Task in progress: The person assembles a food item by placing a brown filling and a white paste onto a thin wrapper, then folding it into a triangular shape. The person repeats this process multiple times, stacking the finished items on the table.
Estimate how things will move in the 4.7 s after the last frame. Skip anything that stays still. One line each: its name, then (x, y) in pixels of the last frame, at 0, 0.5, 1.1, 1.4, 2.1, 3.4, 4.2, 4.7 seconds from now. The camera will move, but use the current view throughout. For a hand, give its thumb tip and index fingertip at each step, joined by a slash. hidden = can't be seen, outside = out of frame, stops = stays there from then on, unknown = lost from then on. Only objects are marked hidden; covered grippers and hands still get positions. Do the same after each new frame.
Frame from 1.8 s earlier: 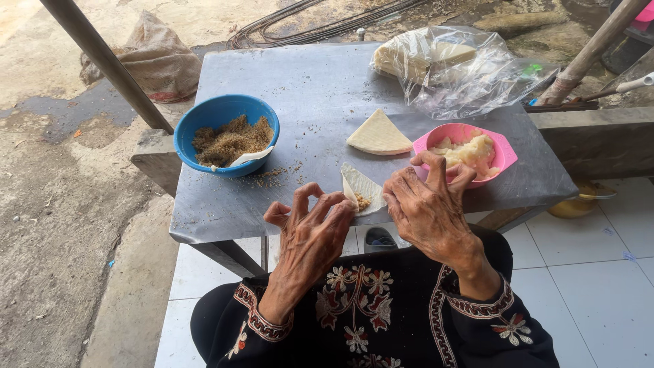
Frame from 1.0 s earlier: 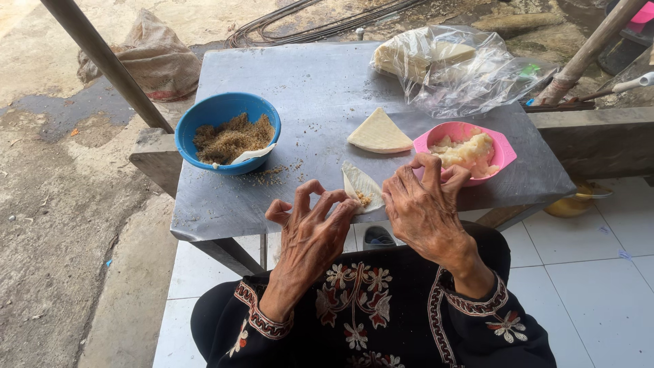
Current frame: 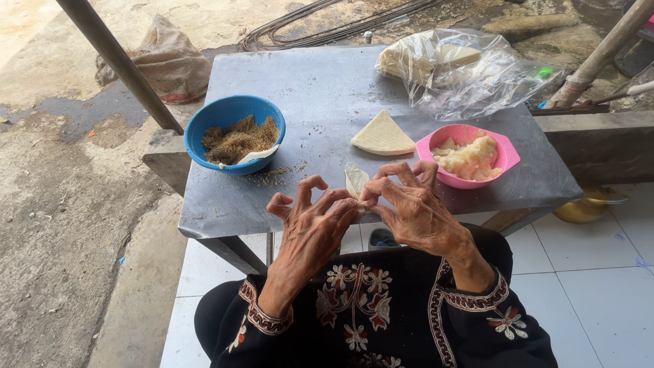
left hand: (353, 220)/(356, 208) (347, 218)/(355, 203) (344, 216)/(358, 199) (340, 215)/(356, 193) (348, 206)/(353, 195) (347, 203)/(350, 195) (339, 200)/(348, 187) (340, 194)/(344, 186)
right hand: (368, 211)/(366, 198) (371, 211)/(371, 193) (370, 214)/(368, 190) (363, 216)/(359, 194) (364, 202)/(360, 192) (357, 194)/(358, 180) (355, 197)/(352, 184) (355, 192)/(352, 182)

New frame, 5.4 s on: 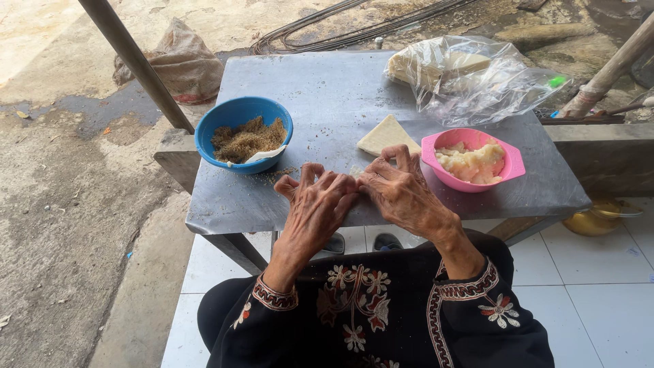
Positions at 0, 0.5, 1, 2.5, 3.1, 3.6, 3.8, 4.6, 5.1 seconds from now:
thin pastry wrapper with filling: (358, 181) (358, 179) (354, 178) (344, 160) (327, 271) (330, 266) (329, 261) hidden hidden
left hand: (354, 196)/(352, 184) (349, 193)/(352, 179) (343, 191)/(354, 175) (295, 239)/(279, 209) (331, 275)/(333, 259) (328, 268)/(330, 259) (322, 260)/(328, 255) (329, 234)/(329, 234) (271, 298)/(270, 294)
right hand: (363, 191)/(358, 179) (364, 185)/(359, 175) (362, 183)/(359, 175) (346, 167)/(343, 156) (334, 282)/(335, 268) (333, 276)/(334, 262) (339, 275)/(343, 260) (401, 264)/(405, 263) (401, 261)/(405, 261)

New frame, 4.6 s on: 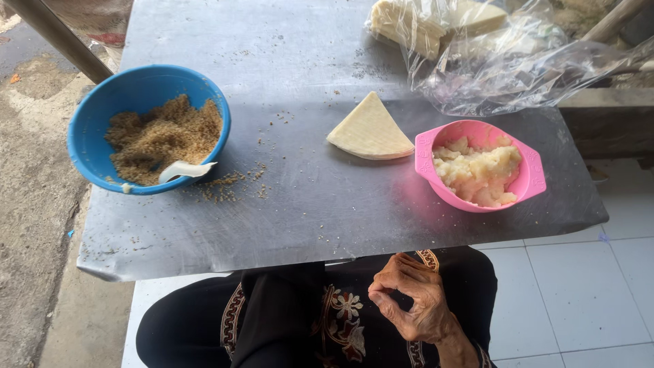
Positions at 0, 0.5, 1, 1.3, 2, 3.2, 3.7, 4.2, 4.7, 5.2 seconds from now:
thin triangular pastry wrapper: hidden hidden hidden hidden hidden hidden hidden hidden (368, 129) (403, 103)
left hand: (290, 226)/(291, 224) (220, 310)/(221, 303) (219, 294)/(220, 288) (259, 244)/(260, 240) (306, 246)/(309, 244) (276, 237)/(273, 232) (290, 265)/(282, 259) (339, 330)/(353, 306) (342, 188)/(345, 147) (360, 184)/(339, 121)
right hand: (371, 293)/(376, 292) (372, 284)/(376, 284) (378, 281)/(377, 279) (377, 271)/(378, 266) (358, 239)/(362, 233) (347, 228)/(351, 222) (339, 221)/(341, 209) (402, 217)/(399, 206) (387, 135)/(388, 137) (418, 88)/(401, 102)

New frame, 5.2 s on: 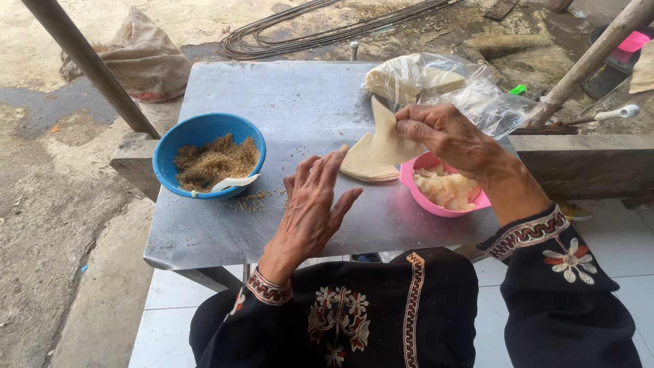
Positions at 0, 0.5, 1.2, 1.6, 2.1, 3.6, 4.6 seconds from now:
thin triangular pastry wrapper: (390, 138) (353, 211) (327, 227) (333, 228) (301, 221) (355, 260) (338, 231)
creased triangular pastry wrapper: hidden hidden hidden (365, 231) (367, 159) (376, 159) (376, 159)
left hand: (360, 196)/(344, 151) (332, 212)/(334, 201) (326, 243)/(337, 235) (326, 239)/(335, 230) (288, 227)/(294, 218) (340, 272)/(349, 255) (333, 270)/(339, 251)
right hand: (399, 128)/(389, 137) (369, 206)/(363, 196) (343, 259)/(346, 243) (366, 227)/(365, 223) (372, 158)/(378, 150) (375, 236)/(363, 248) (339, 215)/(332, 202)

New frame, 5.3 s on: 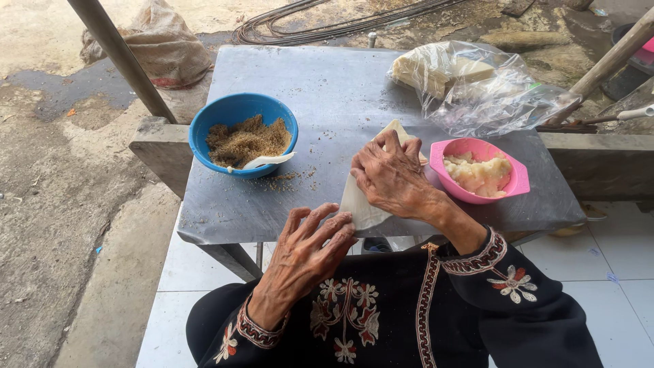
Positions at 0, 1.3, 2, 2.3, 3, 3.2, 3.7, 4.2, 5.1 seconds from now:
thin triangular pastry wrapper: (361, 204) (374, 196) (373, 198) (366, 196) (360, 199) (358, 200) (354, 198) (356, 199) (364, 197)
white plastic spoon: (268, 160) (268, 160) (268, 160) (268, 160) (268, 160) (268, 160) (268, 160) (262, 148) (379, 179)
pink bowl of white paste: (478, 170) (492, 165) (492, 168) (486, 165) stops
left hand: (351, 244)/(354, 228) (385, 248)/(379, 211) (361, 245)/(358, 211) (355, 237)/(345, 211) (347, 241)/(342, 212) (348, 241)/(343, 212) (343, 239)/(338, 208) (343, 243)/(339, 211) (349, 238)/(340, 211)
right hand: (356, 175)/(360, 168) (497, 208)/(507, 196) (500, 213)/(515, 194) (418, 226)/(414, 198) (392, 198)/(368, 180) (382, 195)/(352, 177) (347, 177)/(332, 151) (282, 133)/(281, 139) (415, 169)/(405, 173)

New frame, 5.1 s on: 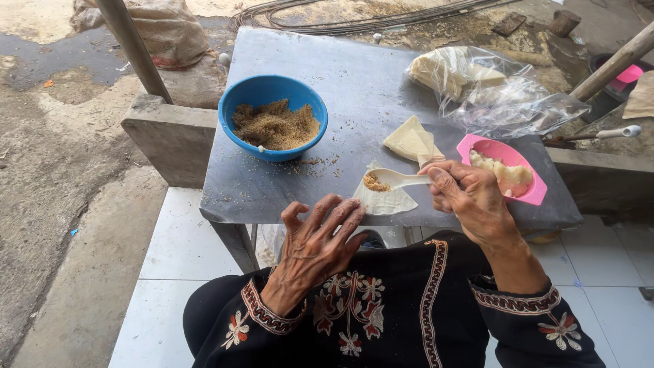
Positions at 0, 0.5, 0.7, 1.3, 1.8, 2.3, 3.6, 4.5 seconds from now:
thin triangular pastry wrapper: (384, 195) (382, 197) (382, 197) (382, 197) (376, 205) (380, 200) stops
white plastic spoon: (395, 180) (404, 193) (404, 192) (401, 189) (298, 127) (276, 151) stops
left hand: (365, 235)/(359, 207) (355, 225)/(343, 204) (352, 226)/(344, 209) (354, 221)/(345, 210) (347, 208)/(345, 204) (359, 208)/(358, 206) (367, 218)/(370, 207) (370, 222)/(374, 201)
right hand: (434, 172)/(422, 176) (437, 194)/(433, 188) (438, 194)/(436, 188) (438, 197)/(436, 189) (329, 126)/(323, 122) (397, 194)/(395, 184) (411, 213)/(418, 208) (389, 222)/(393, 200)

